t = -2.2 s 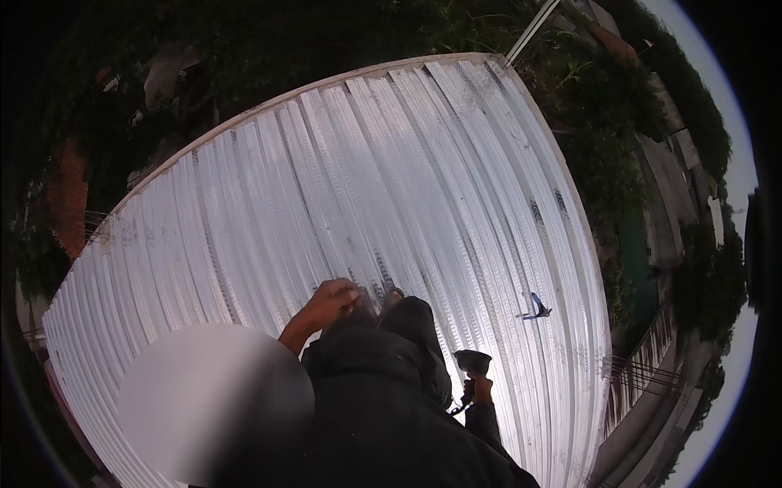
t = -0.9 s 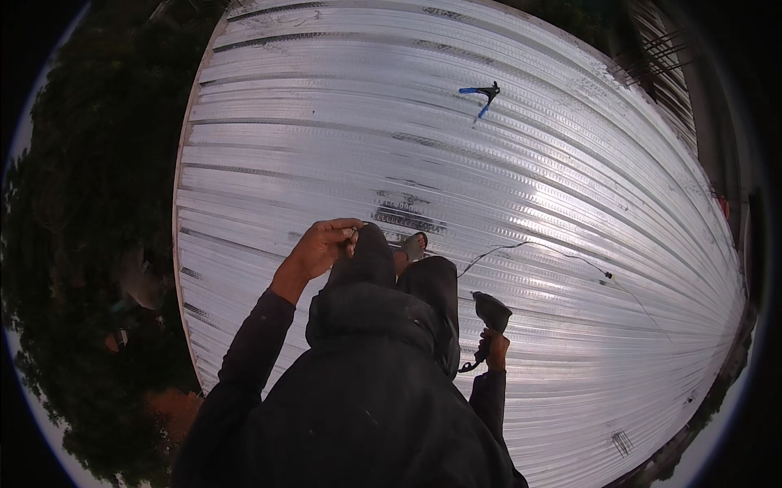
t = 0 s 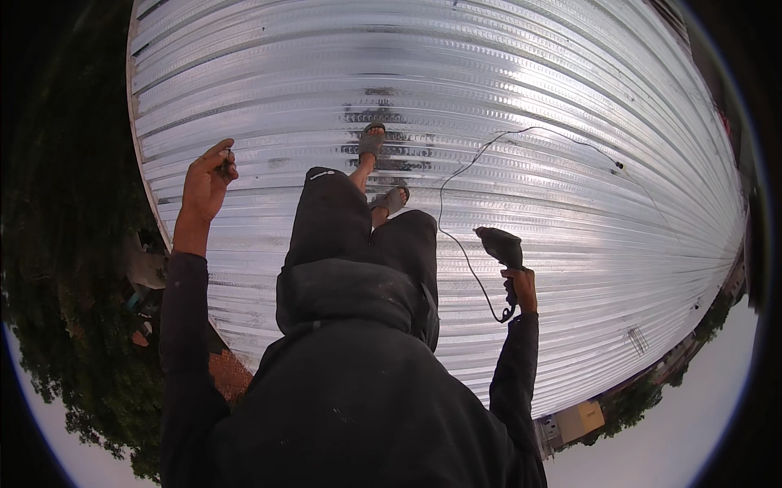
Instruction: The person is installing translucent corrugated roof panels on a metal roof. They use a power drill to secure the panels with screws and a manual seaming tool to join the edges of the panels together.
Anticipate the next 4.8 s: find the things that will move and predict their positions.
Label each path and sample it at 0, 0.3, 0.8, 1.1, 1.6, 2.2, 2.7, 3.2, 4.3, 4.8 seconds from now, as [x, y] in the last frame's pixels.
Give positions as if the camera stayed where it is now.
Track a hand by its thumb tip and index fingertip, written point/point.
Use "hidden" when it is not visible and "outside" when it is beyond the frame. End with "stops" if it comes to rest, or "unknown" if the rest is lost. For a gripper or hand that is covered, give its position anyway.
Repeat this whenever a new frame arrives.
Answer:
dark corded power drill: [503, 249] [484, 258] [479, 301] [464, 289] [437, 279] [393, 299] [373, 286] [385, 291] [466, 303] [500, 292]
handful of small metal screws: [225, 166] [233, 211] [256, 161] [261, 90] [261, 198] hidden hidden hidden hidden hidden
left hand: [222, 153]/[231, 141] [228, 204]/[235, 188] [259, 149]/[270, 138] [267, 77]/[280, 70] [268, 188]/[277, 176] [264, 325]/[266, 306] [231, 447]/[244, 434] [291, 457]/[295, 449] [389, 447]/[386, 436] [690, 314]/[673, 288]
right hand: [506, 270]/[508, 277] [483, 280]/[482, 280] [472, 316]/[471, 319] [458, 310]/[457, 309] [424, 293]/[428, 293] [378, 301]/[378, 303] [360, 286]/[355, 286] [371, 291]/[368, 291] [456, 311]/[451, 314] [493, 298]/[488, 303]

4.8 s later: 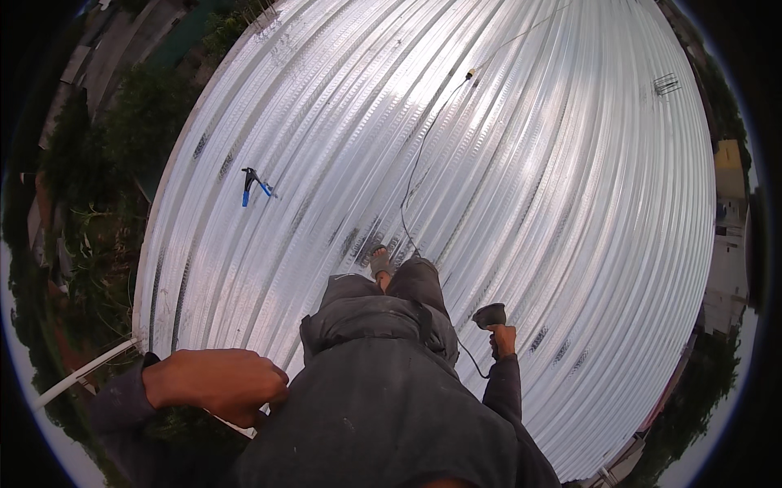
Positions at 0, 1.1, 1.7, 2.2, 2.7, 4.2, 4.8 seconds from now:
dark corded power drill: [491, 317] [465, 45] [457, 22] outside outside outside outside
handful of small metal screws: hidden outside outside outside outside [414, 1] outside
left hand: [261, 423]/[270, 408] outside outside outside outside outside/[414, 1] outside
right hand: [490, 328]/[493, 333] [468, 50]/[472, 56] [458, 22]/[460, 28] outside outside outside outside

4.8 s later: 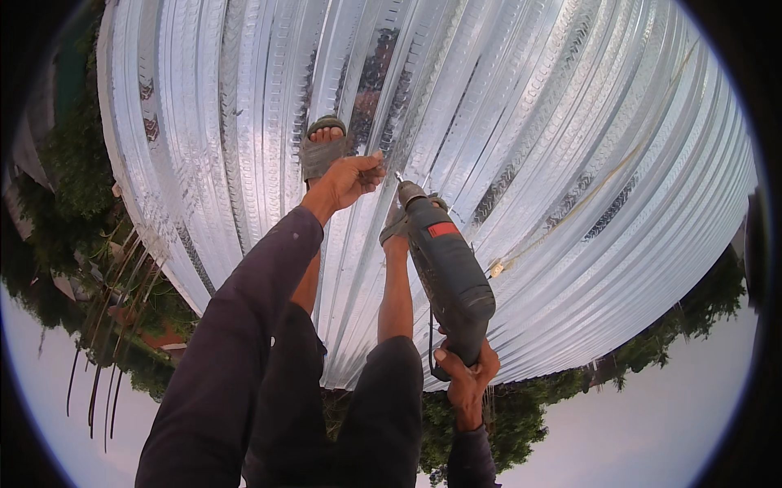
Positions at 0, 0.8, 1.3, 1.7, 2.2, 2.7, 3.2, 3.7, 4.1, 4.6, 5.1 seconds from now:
dark corded power drill: [450, 271] [423, 255] [467, 155] [483, 75] [457, 71] [462, 34] [455, 33] [454, 17] [456, 7] outside hidden
handful of small metal screws: [376, 171] [385, 131] [412, 76] [423, 35] [418, 38] [425, 17] hidden hidden hidden hidden outside
left hand: [379, 155]/[379, 162] [383, 112]/[389, 116] [403, 66]/[414, 68] [417, 28]/[426, 35] [415, 34]/[422, 41] [425, 17]/[429, 23] [433, 15]/[448, 55] [465, 7]/[463, 39] outside/[462, 12] outside/[416, 4] unknown
right hand: [439, 348]/[450, 339] [420, 349]/[450, 314] [481, 261]/[513, 202] [512, 136]/[523, 98] [488, 124]/[499, 89] [492, 82]/[501, 51] [489, 77]/[493, 60] [497, 62]/[503, 56] [498, 44]/[498, 35] [622, 62]/[615, 23] unknown

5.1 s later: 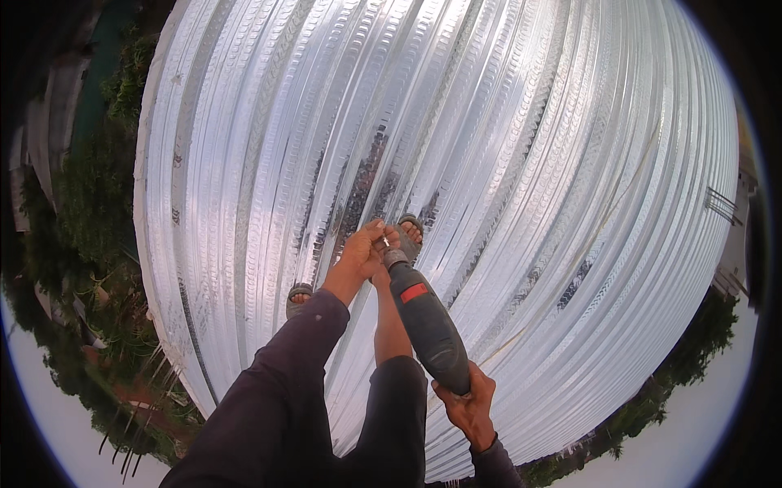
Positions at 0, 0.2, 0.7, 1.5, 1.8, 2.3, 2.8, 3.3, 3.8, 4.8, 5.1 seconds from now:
dark corded power drill: [430, 326] [460, 314] [462, 287] [421, 235] [418, 219] [430, 222] [428, 228] [420, 198] [417, 165] [421, 159] [413, 148]
handful of small metal screws: [382, 240] [406, 235] [417, 211] [393, 177] [393, 169] [401, 169] [400, 172] [400, 159] [403, 139] hidden hidden
left hand: [378, 226]/[382, 226] [406, 217]/[410, 220] [415, 197]/[420, 201] [395, 166]/[401, 170] [394, 159]/[401, 164] [401, 160]/[407, 163] [400, 164]/[405, 166] [395, 152]/[402, 156] [393, 139]/[403, 142] [404, 124]/[402, 151] [431, 146]/[404, 157]
right hand: [435, 387]/[452, 359] [468, 372]/[485, 339] [482, 354]/[499, 309] [443, 293]/[463, 250] [434, 270]/[457, 235] [448, 272]/[469, 239] [444, 279]/[465, 247] [431, 245]/[448, 212] [424, 203]/[440, 177] [433, 199]/[442, 180] [422, 190]/[437, 186]

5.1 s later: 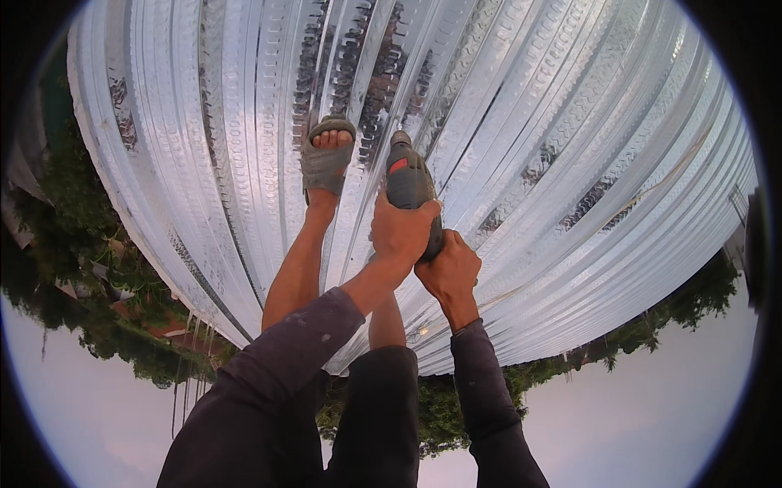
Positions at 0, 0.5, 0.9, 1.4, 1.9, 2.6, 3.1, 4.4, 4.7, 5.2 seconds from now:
dark corded power drill: [412, 190] [419, 183] [419, 186] [413, 192] [415, 193] [412, 195] [413, 189] [468, 383] [463, 423] [419, 407]
left hand: [433, 204]/[400, 199] [441, 197]/[408, 195] [441, 196]/[414, 194] [421, 189]/[426, 192] [420, 190]/[425, 194] [414, 187]/[419, 191] [422, 183]/[421, 189] [247, 365]/[247, 349] [259, 381]/[255, 366] [267, 409]/[264, 400]
right hand: [419, 251]/[437, 244] [440, 243]/[452, 238] [440, 249]/[456, 212] [424, 252]/[444, 226] [424, 249]/[446, 229] [428, 250]/[441, 227] [439, 248]/[447, 238] [462, 407]/[475, 399] [450, 435]/[456, 427] [414, 417]/[422, 410]

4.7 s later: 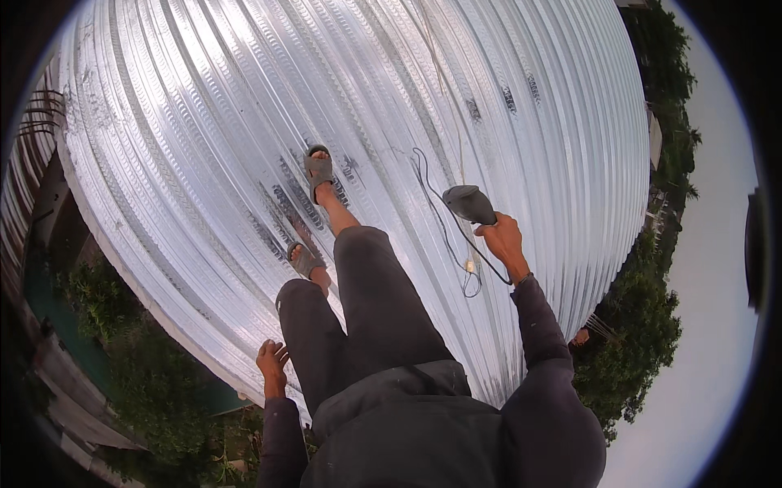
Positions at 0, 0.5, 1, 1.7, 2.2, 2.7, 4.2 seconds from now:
dark corded power drill: [470, 205] [463, 278] [481, 314] [446, 295] [454, 300] [452, 304] [448, 331]
left hand: [270, 346]/[270, 344] [344, 429]/[342, 426] [365, 407]/[357, 400] [417, 407]/[400, 406] [422, 406]/[406, 405] [428, 408]/[411, 407] [440, 422]/[426, 420]
right hand: [478, 232]/[483, 225] [475, 296]/[477, 284] [482, 327]/[486, 317] [444, 302]/[445, 299] [453, 302]/[453, 301] [454, 307]/[453, 306] [455, 327]/[447, 326]

